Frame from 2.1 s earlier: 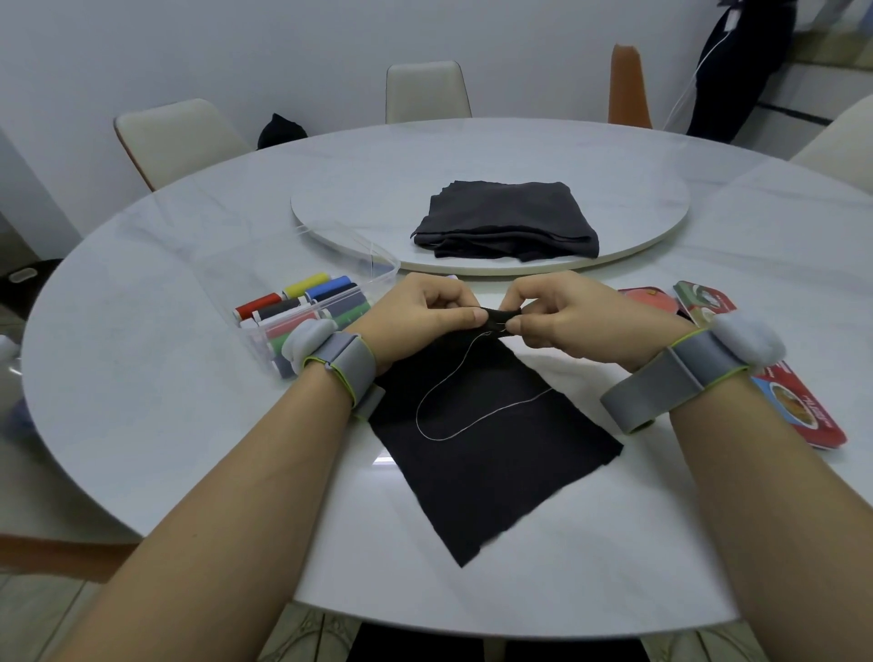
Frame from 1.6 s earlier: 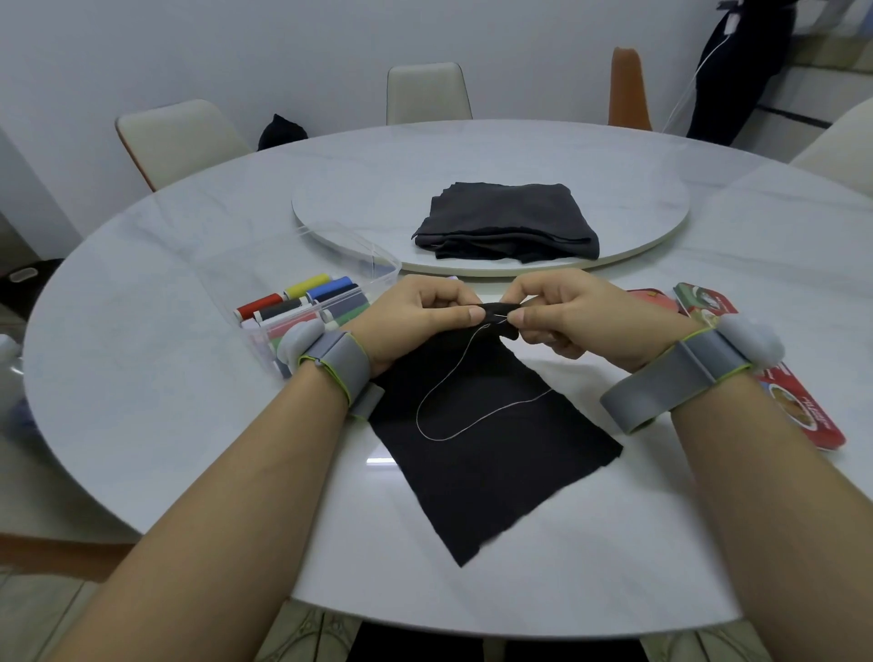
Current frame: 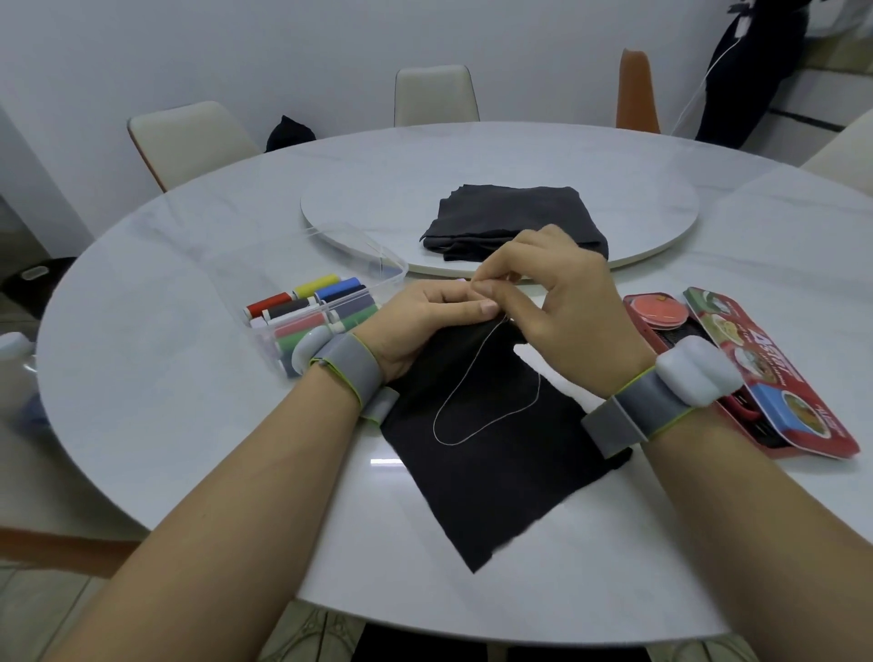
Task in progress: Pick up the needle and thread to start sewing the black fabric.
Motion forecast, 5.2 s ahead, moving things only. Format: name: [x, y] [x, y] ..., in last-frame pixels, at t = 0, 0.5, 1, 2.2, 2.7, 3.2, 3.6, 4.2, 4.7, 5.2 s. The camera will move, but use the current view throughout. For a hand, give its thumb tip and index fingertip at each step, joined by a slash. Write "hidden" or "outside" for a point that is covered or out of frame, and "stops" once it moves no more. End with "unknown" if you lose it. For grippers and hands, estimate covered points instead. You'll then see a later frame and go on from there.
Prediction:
black fabric piece: [494, 430] [490, 442] [486, 454] hidden [476, 507] [477, 491] [493, 434] stops
needle with white thread: [473, 284] [341, 350] [433, 326] [446, 419] [390, 490] [390, 466] [479, 285] [502, 313] [499, 318] [498, 327]
right hand: [492, 275]/[488, 283] [371, 341]/[370, 348] [438, 284]/[444, 299] [424, 342]/[432, 355] [374, 381]/[382, 397] [387, 358]/[399, 372] [490, 277]/[487, 291] [517, 315]/[508, 325] [514, 309]/[499, 308] [510, 322]/[506, 329]

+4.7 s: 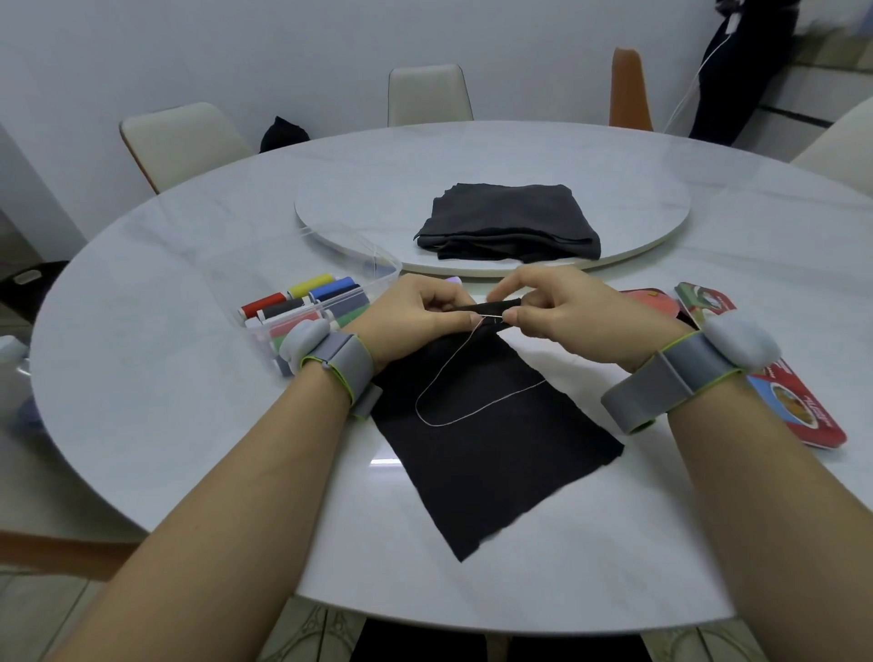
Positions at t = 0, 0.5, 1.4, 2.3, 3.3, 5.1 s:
needle with white thread: [492, 315] [492, 324] [498, 320] [501, 321] [505, 318] [455, 296]
right hand: [508, 307]/[493, 306] [503, 319]/[500, 326] [508, 312]/[510, 324] [505, 314]/[508, 325] [519, 310]/[518, 320] [460, 287]/[466, 290]

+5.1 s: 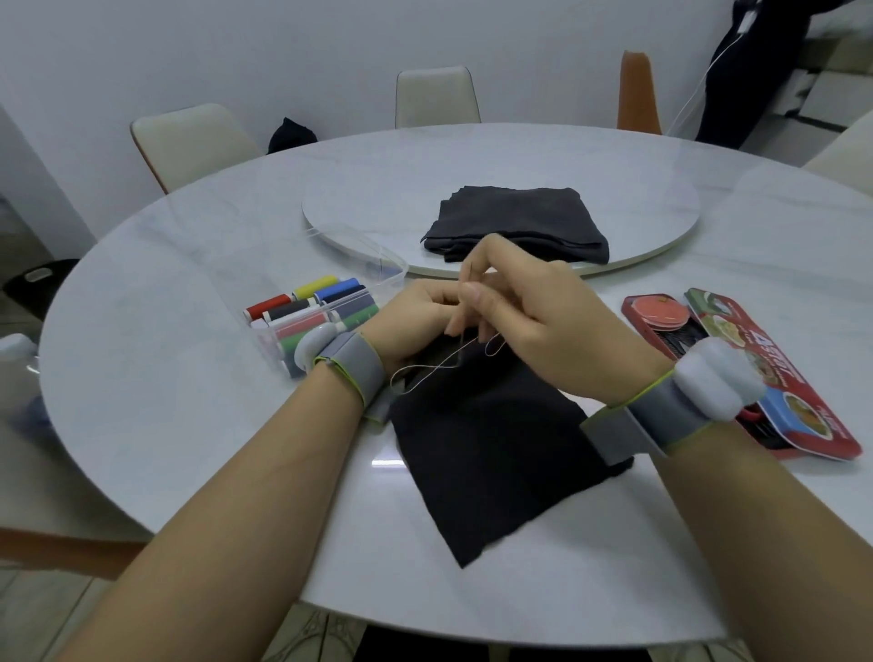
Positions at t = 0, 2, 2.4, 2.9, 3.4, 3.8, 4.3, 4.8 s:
needle with white thread: [462, 300] [440, 309] [498, 306] [509, 315] [506, 320] [508, 321] [510, 324] [506, 318]
left hand: [476, 316]/[478, 326] [470, 311]/[469, 316] [492, 323]/[498, 320] [488, 325]/[490, 325] [488, 326]/[489, 327] [489, 326]/[490, 326] [489, 321]/[485, 328] [490, 317]/[486, 328]
right hand: [468, 291]/[473, 294] [449, 299]/[438, 311] [513, 304]/[502, 311] [523, 309]/[521, 323] [521, 313]/[511, 325] [525, 314]/[511, 326] [522, 313]/[516, 326] [518, 309]/[515, 320]

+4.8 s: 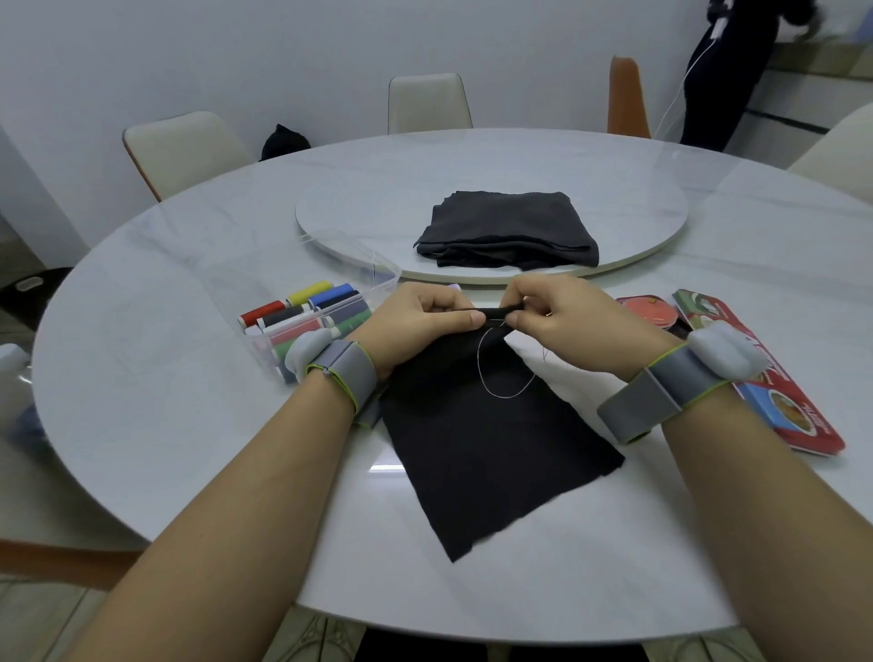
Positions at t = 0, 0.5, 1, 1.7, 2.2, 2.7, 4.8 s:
needle with white thread: [498, 321] [496, 313] [494, 307] [492, 298] [489, 302] [477, 289] [465, 252]
left hand: [482, 320]/[478, 331] [480, 315]/[482, 325] [483, 307]/[492, 308] [472, 301]/[484, 300] [476, 306]/[485, 308] [478, 307]/[484, 312] [478, 316]/[487, 322]
right hand: [510, 312]/[507, 323] [517, 311]/[519, 318] [516, 296]/[506, 285] [473, 295]/[466, 290] [474, 302]/[481, 288] [485, 284]/[485, 286] [474, 267]/[480, 289]

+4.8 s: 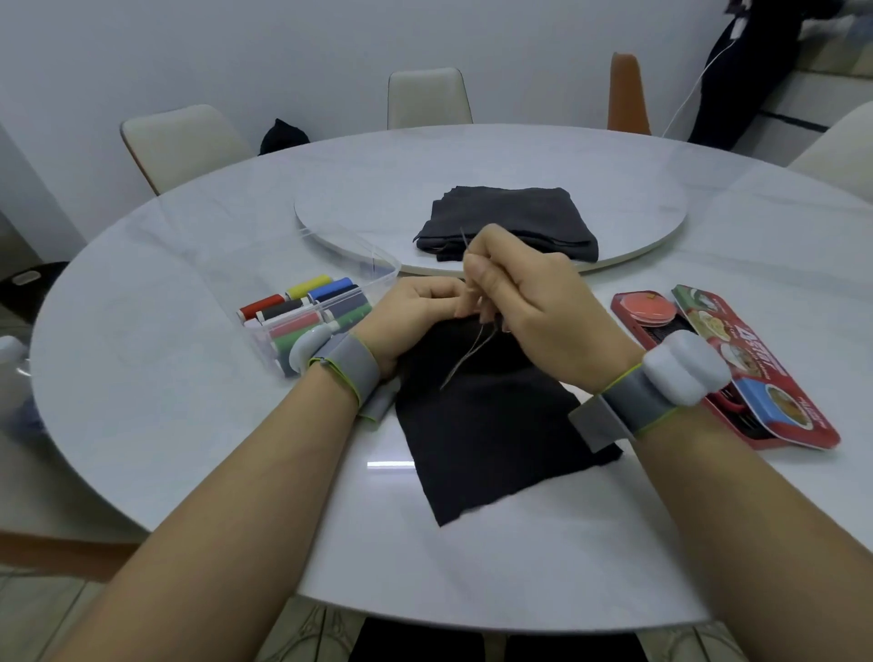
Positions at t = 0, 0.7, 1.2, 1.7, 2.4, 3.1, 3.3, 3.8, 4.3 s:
black fabric piece: [483, 414] [483, 414] [477, 415] [472, 416] [480, 408] [483, 414] [482, 422] [450, 466] [478, 417]
needle with white thread: [465, 246] [462, 275] [379, 353] [469, 272] [492, 297] [468, 304] [445, 326] [381, 394] [466, 281]
right hand: [475, 261]/[480, 283] [474, 281]/[483, 309] [394, 347]/[408, 379] [483, 261]/[470, 274] [503, 294]/[504, 299] [471, 316]/[469, 312] [452, 333]/[454, 332] [386, 396]/[385, 397] [459, 285]/[461, 275]

